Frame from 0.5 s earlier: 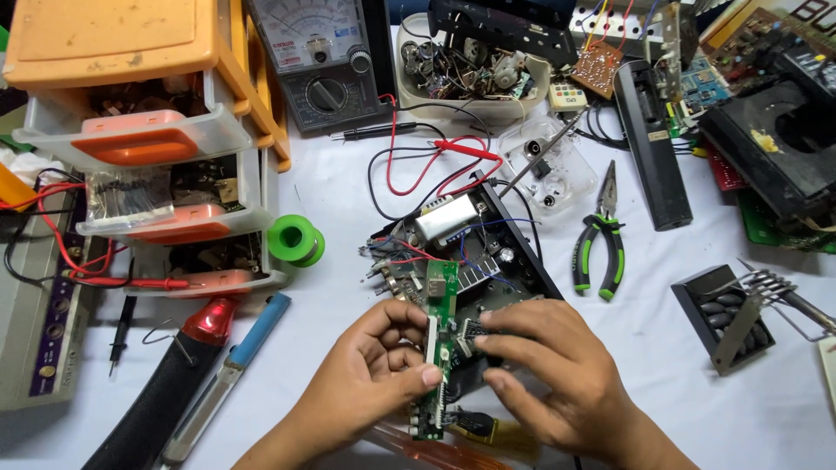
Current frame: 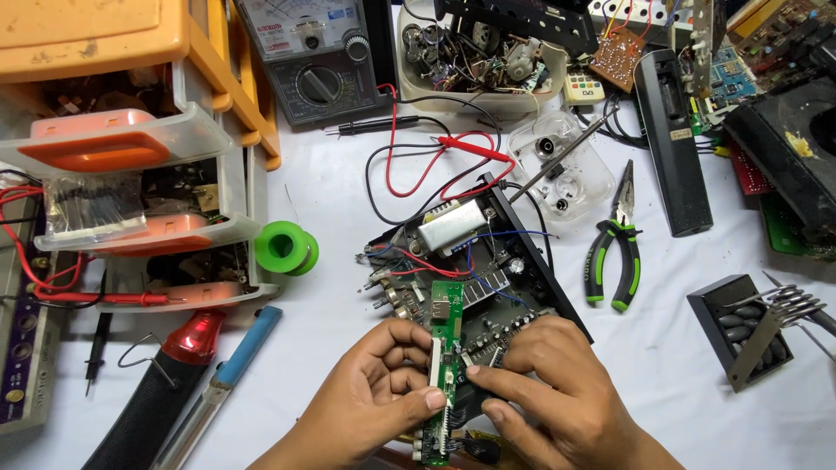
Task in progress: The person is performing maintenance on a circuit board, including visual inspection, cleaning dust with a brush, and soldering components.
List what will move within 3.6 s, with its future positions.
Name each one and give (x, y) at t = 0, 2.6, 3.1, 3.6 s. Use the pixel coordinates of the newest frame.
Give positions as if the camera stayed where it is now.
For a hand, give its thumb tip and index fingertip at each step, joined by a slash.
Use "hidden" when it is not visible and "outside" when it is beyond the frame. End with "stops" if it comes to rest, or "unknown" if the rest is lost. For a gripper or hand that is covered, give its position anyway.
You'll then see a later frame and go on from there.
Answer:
narrow green circuit board with ribbon cable: (443, 368) (462, 346) (465, 353) (456, 348)
left hand: (444, 395)/(432, 353) (477, 395)/(459, 320) (472, 401)/(462, 328) (467, 399)/(454, 321)

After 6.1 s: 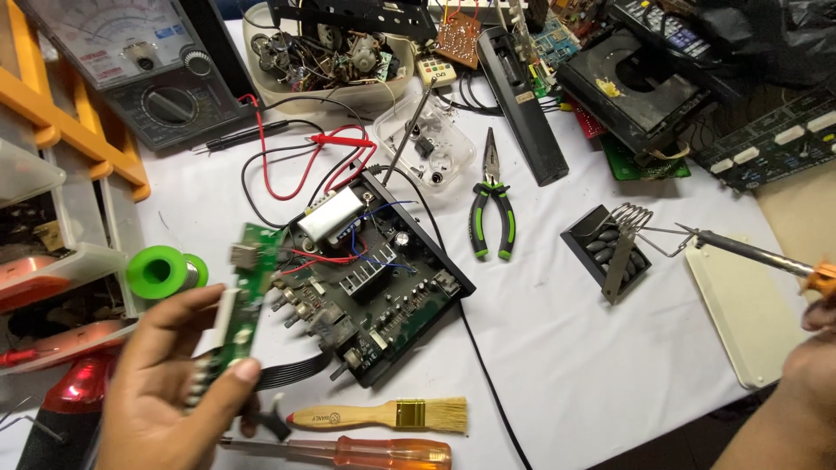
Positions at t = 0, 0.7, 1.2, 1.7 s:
narrow green circuit board with ribbon cable: (239, 313) (192, 369) (204, 339) (209, 171)
soldering iron with orange handle: (803, 272) (728, 255) (709, 252) (703, 250)
left hand: (253, 364)/(219, 293) (201, 393)/(185, 350) (211, 368)/(195, 338) (201, 215)/(180, 211)
right hand: outside (798, 267)/(769, 266) (748, 279)/(715, 271) (728, 316)/(698, 343)

